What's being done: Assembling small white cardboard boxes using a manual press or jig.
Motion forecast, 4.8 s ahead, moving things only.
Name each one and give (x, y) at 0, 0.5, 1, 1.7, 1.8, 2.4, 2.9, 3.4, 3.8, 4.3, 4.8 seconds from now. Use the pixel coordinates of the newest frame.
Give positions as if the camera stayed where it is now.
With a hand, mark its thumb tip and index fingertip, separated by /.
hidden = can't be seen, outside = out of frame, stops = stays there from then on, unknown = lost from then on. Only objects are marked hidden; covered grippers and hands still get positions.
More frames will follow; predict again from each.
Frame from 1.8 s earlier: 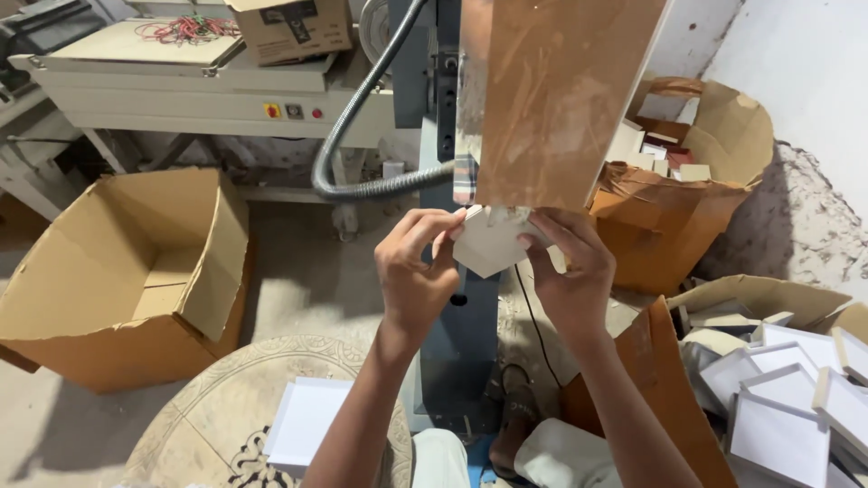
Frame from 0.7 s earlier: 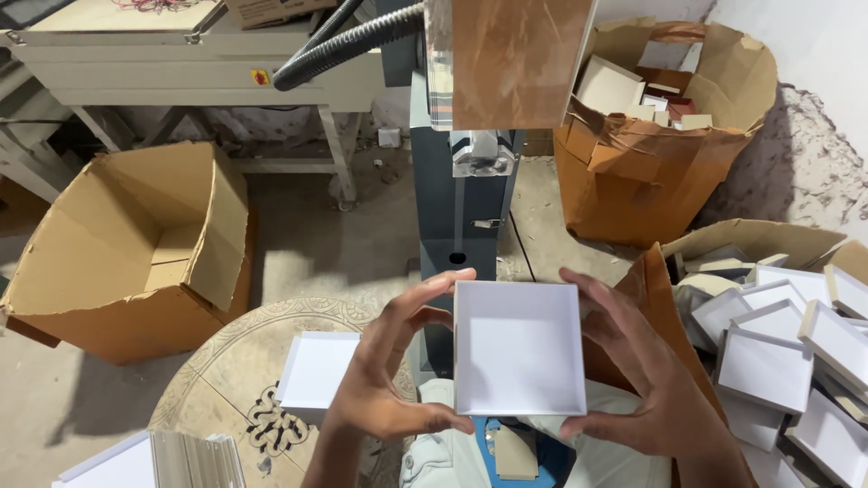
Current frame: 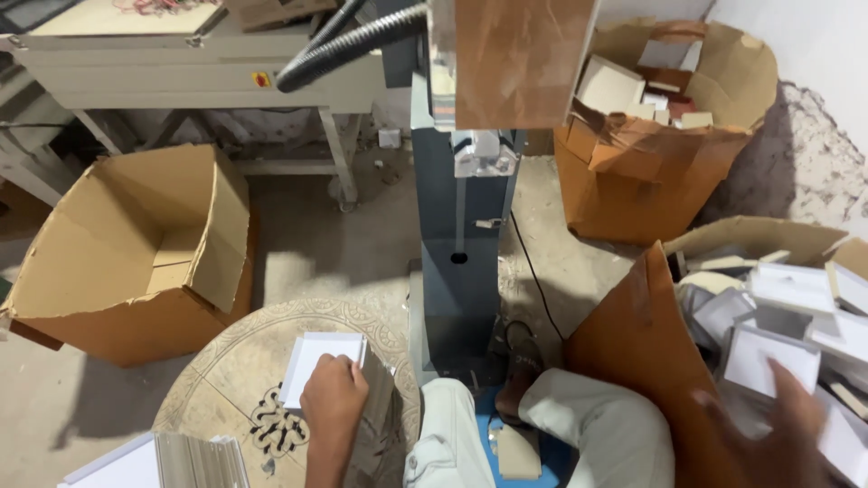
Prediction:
small white cardboard box: (647, 298) (728, 265) stops
small white cardboard box: (321, 369) (463, 284) (479, 165) (490, 156) (481, 161) (478, 159) (469, 160) (476, 159) (478, 163) (473, 167) (481, 163)
left hand: (357, 363)/(350, 372) (425, 267)/(420, 259) (444, 157)/(453, 136) (440, 176)/(457, 154) (429, 176)/(448, 146) (437, 170)/(446, 147) (429, 165)/(436, 148) (437, 164)/(446, 143) (433, 168)/(441, 146) (430, 170)/(435, 148) (445, 188)/(430, 148)
right hand: (702, 395)/(764, 359) (503, 294)/(500, 242) (518, 180)/(515, 146) (525, 167)/(537, 126) (521, 175)/(519, 150) (525, 166)/(530, 148) (515, 163)/(518, 148) (521, 167)/(531, 140) (518, 174)/(522, 150) (514, 179)/(518, 153) (522, 197)/(524, 169)

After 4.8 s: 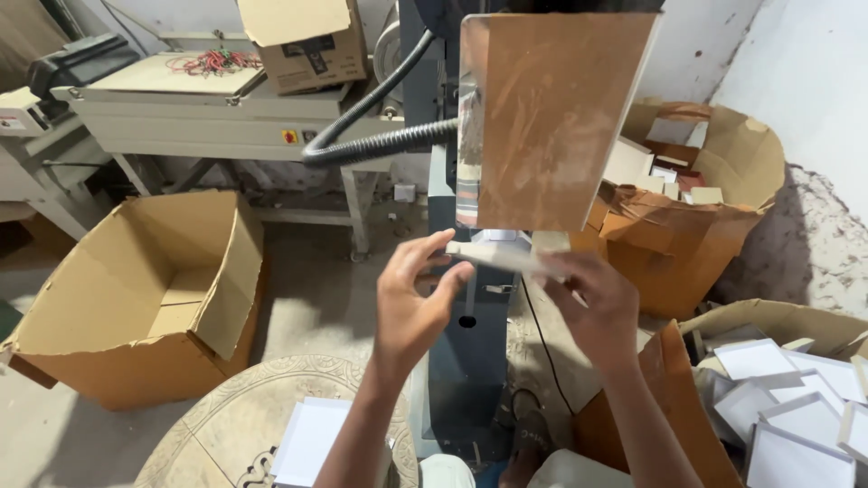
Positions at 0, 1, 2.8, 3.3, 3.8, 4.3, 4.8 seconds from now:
small white cardboard box: (505, 256) (564, 483) hidden hidden hidden hidden hidden
small white cardboard box: (313, 441) (313, 441) (313, 441) (313, 441) (313, 441) (310, 458) (510, 276)
left hand: (465, 274)/(452, 234) outside/(474, 388) (477, 222)/(489, 215) (429, 406)/(439, 402) (348, 456)/(331, 445) (336, 483)/(336, 477) (459, 283)/(460, 255)
right hand: (542, 284)/(545, 257) outside/(657, 424) unknown

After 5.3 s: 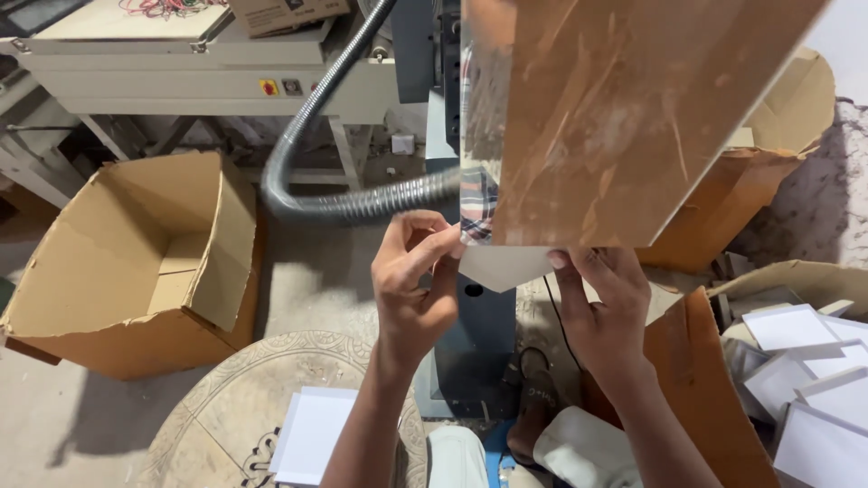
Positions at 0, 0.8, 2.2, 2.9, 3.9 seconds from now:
small white cardboard box: (507, 258) (506, 250) (508, 263) (499, 249) (512, 239)
left hand: (453, 248)/(464, 229) (452, 247)/(462, 227) (462, 248)/(462, 231) (460, 246)/(463, 232) (466, 273)/(457, 232)
right hand: (557, 255)/(558, 236) (555, 252)/(555, 229) (553, 239)/(569, 222) (551, 247)/(564, 226) (568, 273)/(569, 250)

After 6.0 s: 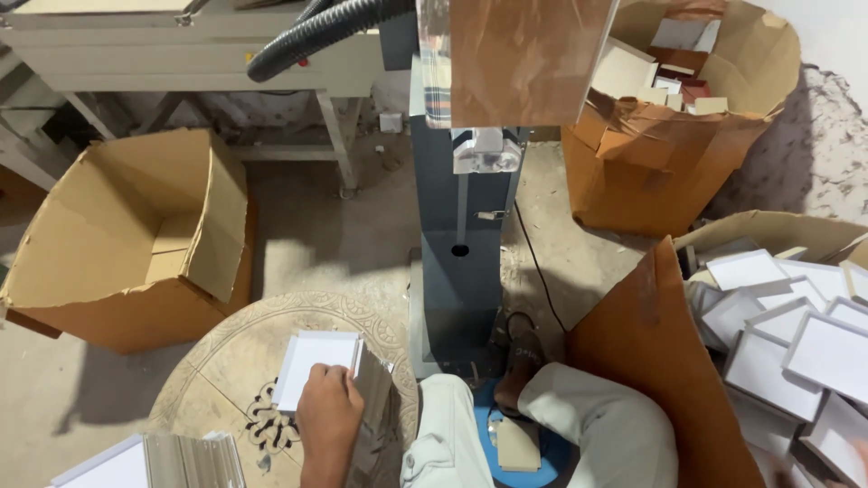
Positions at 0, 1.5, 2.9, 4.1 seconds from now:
small white cardboard box: (316, 370) (506, 185) (484, 177) (519, 274)
left hand: (353, 372)/(345, 373) (475, 179)/(492, 156) (437, 166)/(452, 140) (462, 371)/(434, 222)
right hand: outside/(722, 457) (514, 193)/(521, 167) (517, 177)/(527, 147) (552, 342)/(554, 333)

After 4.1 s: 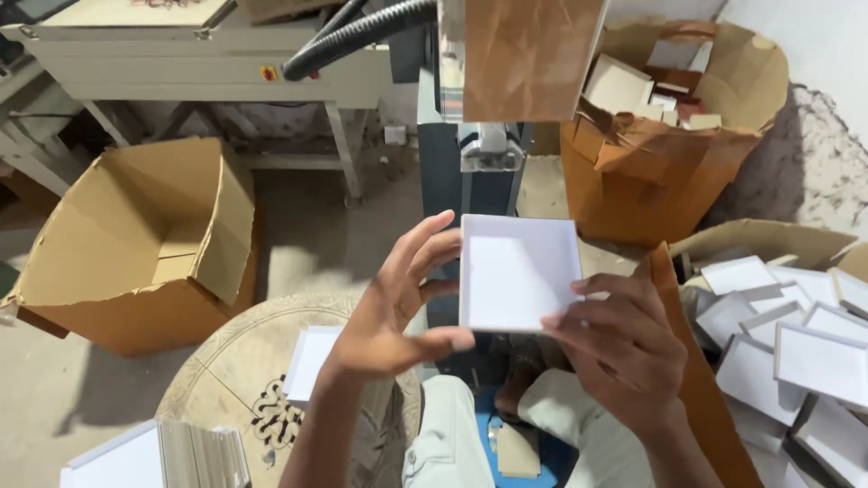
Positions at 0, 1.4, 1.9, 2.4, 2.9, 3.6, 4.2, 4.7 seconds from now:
small white cardboard box: (521, 274) (779, 305) stops
small white cardboard box: (315, 363) (464, 335) (479, 175) (506, 182) (486, 181) (478, 180) hidden hidden
left hand: (470, 344)/(447, 216) (412, 336)/(412, 328) (441, 168)/(446, 149) (479, 188)/(484, 176) (443, 175)/(450, 155) (438, 171)/(446, 153) (450, 238)/(447, 225) (359, 360)/(356, 357)
right hand: (551, 328)/(553, 315) (535, 349)/(543, 304) (523, 180)/(527, 165) (519, 196)/(524, 161) (530, 189)/(532, 161) (518, 185)/(522, 161) (543, 217)/(543, 198) (556, 377)/(554, 365)

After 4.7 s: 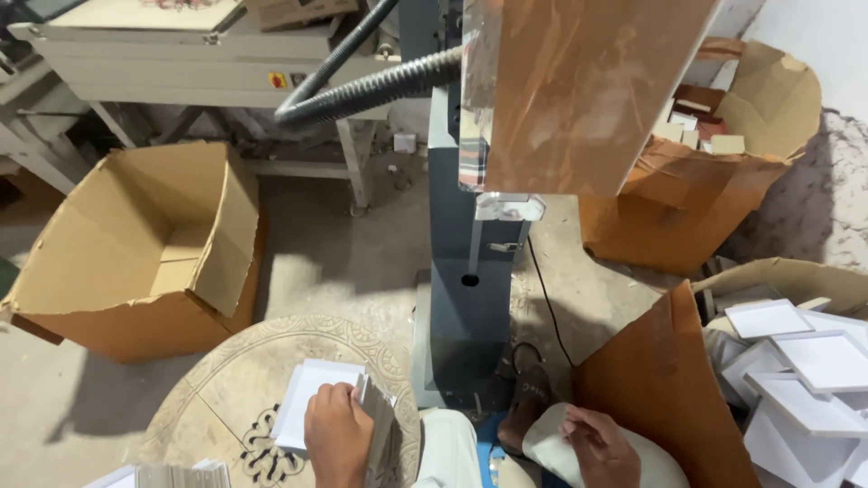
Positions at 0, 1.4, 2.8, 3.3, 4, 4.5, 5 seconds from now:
small white cardboard box: (319, 403) (523, 197) (507, 228) (533, 219) (508, 226) (555, 455) outside
left hand: (358, 402)/(354, 399) (471, 211)/(484, 191) (468, 215)/(474, 195) (468, 222)/(484, 201) (463, 221)/(464, 202) outside/(457, 351) outside
right hand: (574, 426)/(572, 411) (545, 225)/(558, 192) (544, 221)/(549, 193) (544, 234)/(564, 185) (547, 225)/(556, 198) outside outside/(650, 409)

